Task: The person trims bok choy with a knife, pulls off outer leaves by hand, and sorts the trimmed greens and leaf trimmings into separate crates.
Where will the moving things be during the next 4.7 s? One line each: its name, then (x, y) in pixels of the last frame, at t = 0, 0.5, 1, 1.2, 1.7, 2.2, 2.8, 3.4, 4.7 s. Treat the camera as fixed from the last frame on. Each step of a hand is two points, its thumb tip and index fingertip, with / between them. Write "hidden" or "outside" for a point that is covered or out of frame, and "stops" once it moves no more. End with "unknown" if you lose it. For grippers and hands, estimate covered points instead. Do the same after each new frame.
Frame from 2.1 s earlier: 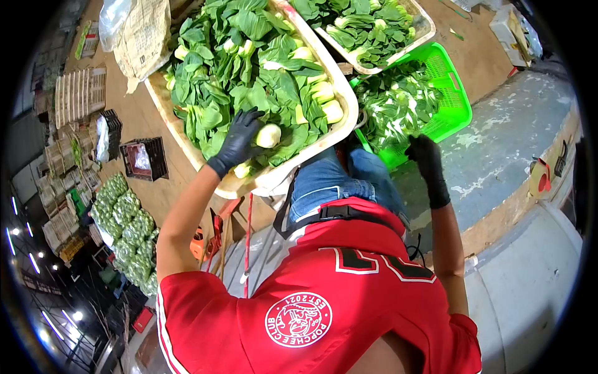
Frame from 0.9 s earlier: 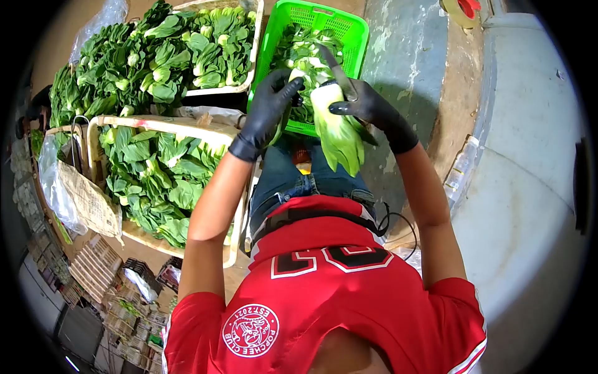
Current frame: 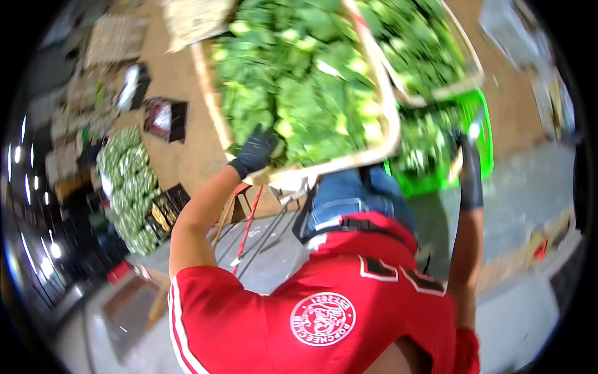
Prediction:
knife with wooden handle: (472, 133) (457, 146) (436, 165) (424, 174) (457, 202) (493, 213) (448, 157) (202, 110) (122, 156)
head of bok choy: (278, 147) (252, 148) (336, 143) (410, 154) (469, 196) (463, 200) hidden hidden hidden
left hand: (269, 151)/(277, 140) (272, 164)/(244, 137) (356, 163)/(341, 132) (415, 175)/(408, 140) (465, 208)/(479, 183) (478, 208)/(473, 192) (300, 151)/(288, 139) (190, 206)/(191, 204) (148, 207)/(152, 208)
right hand: (465, 136)/(458, 136) (394, 116)/(398, 128) (403, 154)/(404, 151) (434, 178)/(443, 181) (454, 201)/(452, 204) (480, 220)/(481, 211) (435, 168)/(437, 170) (206, 120)/(211, 121) (124, 158)/(125, 157)

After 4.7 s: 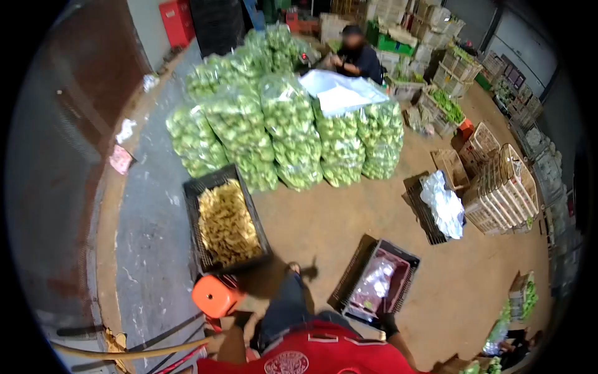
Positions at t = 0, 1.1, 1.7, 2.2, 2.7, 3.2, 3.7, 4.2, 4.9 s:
left hand: (255, 311)/(250, 308) (314, 42)/(314, 34) outside (302, 60)/(305, 54) (302, 56)/(305, 50) (300, 59)/(302, 53) (275, 47)/(274, 31) (285, 60)/(285, 60) (296, 86)/(294, 87)
right hand: (377, 315)/(377, 317) (346, 174)/(349, 176) (338, 187)/(337, 189) (337, 173)/(337, 177) (334, 172)/(333, 176) (333, 173)/(332, 178) (337, 175)/(335, 179) (335, 174)/(333, 178) (332, 175)/(328, 178)

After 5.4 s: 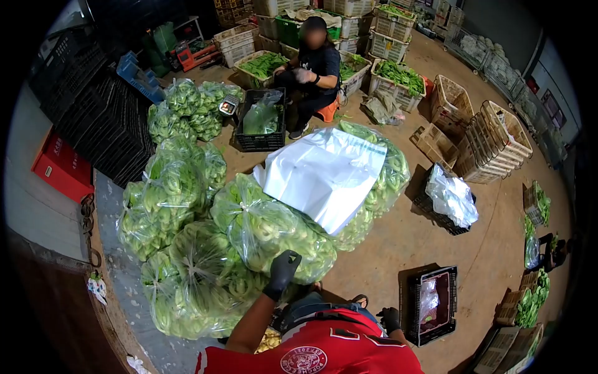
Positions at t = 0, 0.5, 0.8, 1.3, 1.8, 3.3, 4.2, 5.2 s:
left hand: (301, 257)/(296, 256) (306, 259)/(300, 253) (303, 260)/(298, 254) (306, 254)/(301, 248) (308, 254)/(303, 248) (289, 239)/(278, 223) (266, 148)/(248, 129) (262, 176)/(242, 163)

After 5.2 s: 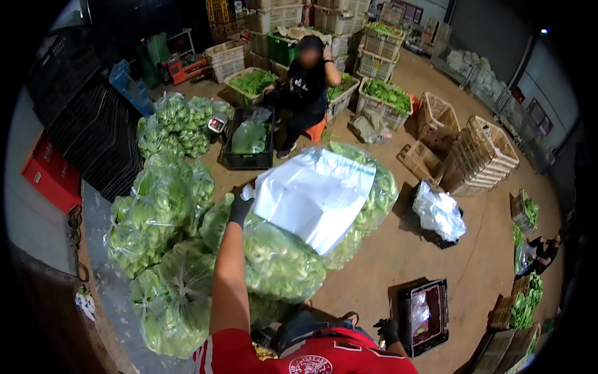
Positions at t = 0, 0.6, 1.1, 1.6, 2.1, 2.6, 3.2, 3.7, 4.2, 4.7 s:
knife with wooden handle: hidden (397, 326) (411, 344) (424, 353) (441, 368) outside outside hidden hidden hidden
left hand: (253, 198)/(233, 184) (349, 285)/(353, 280) (397, 305)/(395, 304) (435, 315)/(438, 312) (356, 232)/(351, 225) (429, 354)/(430, 349) outside outside unknown
right hand: (379, 320)/(376, 325) (386, 330)/(381, 331) (402, 344)/(396, 348) (419, 357)/(426, 344) (432, 369)/(429, 367) outside outside unknown

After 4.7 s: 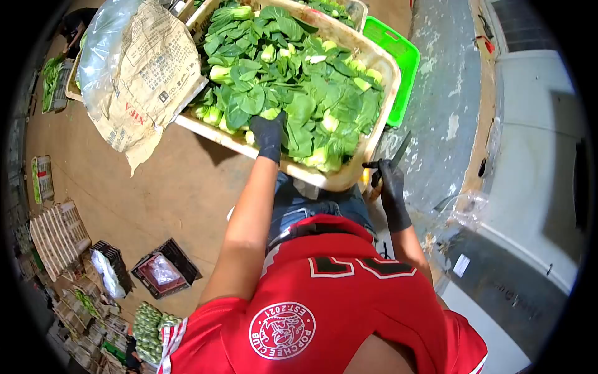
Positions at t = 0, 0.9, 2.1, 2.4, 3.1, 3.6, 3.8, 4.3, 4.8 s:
knife with wooden handle: (398, 154) (395, 66) (464, 63) (470, 55) (453, 42) (436, 36) (431, 48) (436, 62) (420, 68)
head of bok choy: (269, 112) (349, 84) (466, 64) (470, 72) (425, 49) (434, 57) (425, 73) hidden hidden
head of bok choy: hidden hidden hidden hidden hidden (281, 85) (281, 85) (269, 90) (390, 59)
left hand: (282, 112)/(259, 113) (328, 86)/(324, 82) (462, 60)/(452, 53) (456, 47)/(447, 42) (420, 39)/(419, 38) (435, 58)/(414, 47) (433, 72)/(420, 61) (277, 83)/(263, 98) (409, 65)/(383, 47)
right hand: (382, 159)/(372, 164) (403, 64)/(397, 65) (466, 67)/(459, 62) (472, 66)/(463, 62) (448, 50)/(448, 43) (439, 52)/(434, 40) (438, 66)/(431, 60) (435, 68)/(435, 67) (427, 67)/(430, 65)

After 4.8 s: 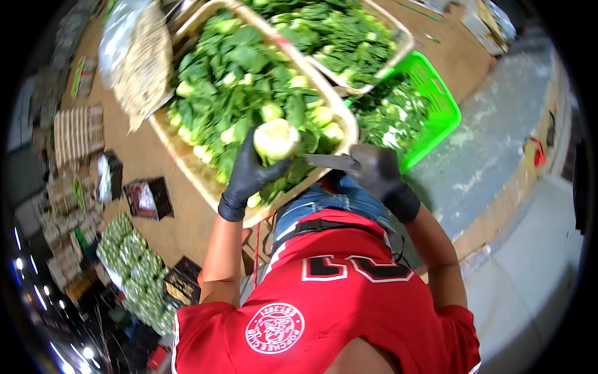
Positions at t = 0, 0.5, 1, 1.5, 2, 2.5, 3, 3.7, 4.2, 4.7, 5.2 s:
knife with wooden handle: (334, 162) (421, 169) (461, 166) (469, 134) (450, 132) (401, 152) (381, 152) (460, 148) (466, 145) (443, 146) (423, 157)
head of bok choy: (277, 142) (406, 164) (432, 180) (419, 155) (361, 101) hidden hidden hidden hidden hidden hidden
head of bok choy: (272, 112) (272, 112) (272, 112) (272, 112) (272, 112) (272, 114) (366, 136) (424, 170) (421, 162) hidden hidden
left hand: (286, 160)/(269, 126) (412, 183)/(414, 151) (445, 153)/(445, 138) (430, 133)/(428, 134) (346, 72)/(351, 78) (261, 124)/(275, 97) (372, 157)/(370, 126) (443, 161)/(440, 139) (434, 158)/(431, 151) (237, 96)/(239, 91) (216, 115)/(208, 111)
right hand: (349, 163)/(359, 162) (419, 169)/(424, 175) (446, 179)/(452, 158) (445, 151)/(445, 139) (436, 151)/(437, 141) (400, 157)/(401, 165) (394, 162)/(405, 166) (444, 162)/(445, 147) (450, 154)/(446, 158) (434, 155)/(434, 155) (415, 166)/(414, 164)

